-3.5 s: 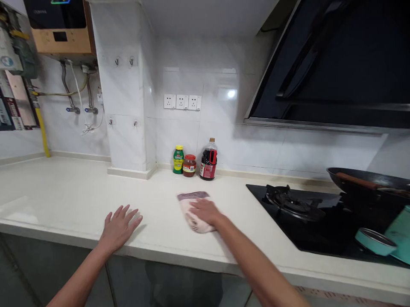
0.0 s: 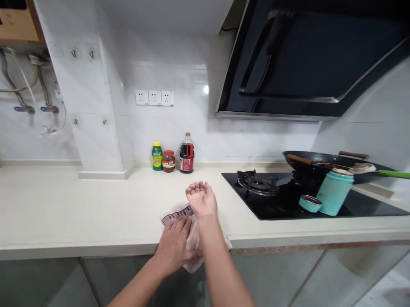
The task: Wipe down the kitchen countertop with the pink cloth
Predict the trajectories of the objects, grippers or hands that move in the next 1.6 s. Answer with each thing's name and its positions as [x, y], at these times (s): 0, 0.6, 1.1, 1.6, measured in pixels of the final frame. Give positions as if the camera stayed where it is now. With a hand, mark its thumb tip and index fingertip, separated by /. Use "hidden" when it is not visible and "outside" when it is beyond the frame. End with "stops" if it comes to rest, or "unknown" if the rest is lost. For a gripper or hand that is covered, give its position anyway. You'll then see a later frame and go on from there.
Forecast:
pink cloth with purple band: [190, 235] [194, 236] [198, 238] [183, 231]
left hand: [196, 251]/[193, 221] [198, 252]/[193, 224] [195, 237]/[196, 225] [179, 220]/[182, 217]
right hand: [201, 184]/[196, 192] [214, 188]/[213, 195] [209, 213]/[208, 220] unknown

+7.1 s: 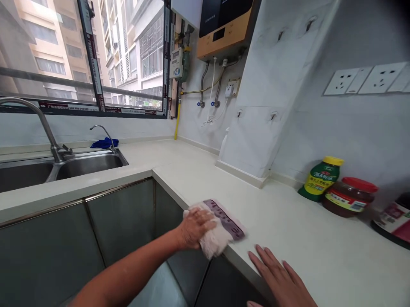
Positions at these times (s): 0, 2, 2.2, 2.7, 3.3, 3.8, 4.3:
pink cloth with purple band: [217, 228] [186, 197] [195, 208] [308, 305] outside outside hidden
left hand: [206, 242]/[214, 224] [187, 208]/[188, 197] [197, 218]/[199, 206] outside outside [339, 282]/[325, 270] [347, 292]/[328, 278]

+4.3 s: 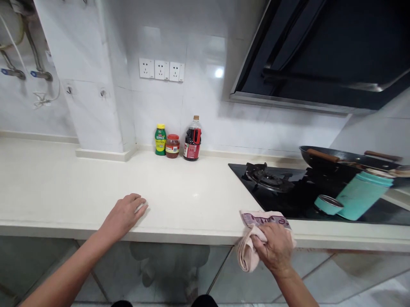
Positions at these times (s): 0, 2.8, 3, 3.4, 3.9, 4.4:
pink cloth with purple band: [261, 237] [266, 242] [227, 241] [284, 244] [228, 242] [256, 231]
right hand: [251, 233]/[256, 232] [284, 227]/[292, 231] [237, 229]/[251, 238] [296, 225]/[314, 242] [249, 227]/[259, 239] [266, 210]/[271, 208]

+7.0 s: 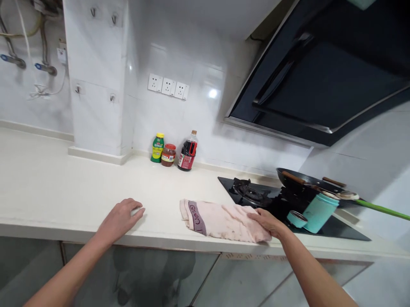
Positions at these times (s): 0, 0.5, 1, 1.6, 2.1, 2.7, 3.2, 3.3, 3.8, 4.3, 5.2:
pink cloth with purple band: [224, 222] [234, 212] [227, 214] [220, 215] [207, 215] [195, 220] [203, 214] [204, 214] [200, 220] [223, 202] [255, 210]
right hand: [248, 213]/[251, 216] [251, 188]/[252, 188] unknown

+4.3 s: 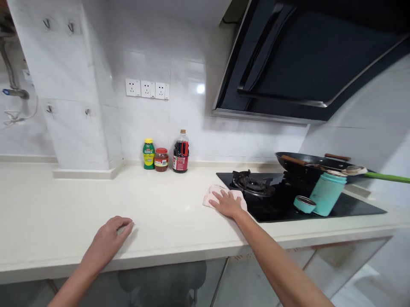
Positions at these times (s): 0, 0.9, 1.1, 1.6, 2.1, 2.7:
pink cloth with purple band: [223, 200] [258, 204] [267, 205] [216, 230] [299, 225] [222, 235]

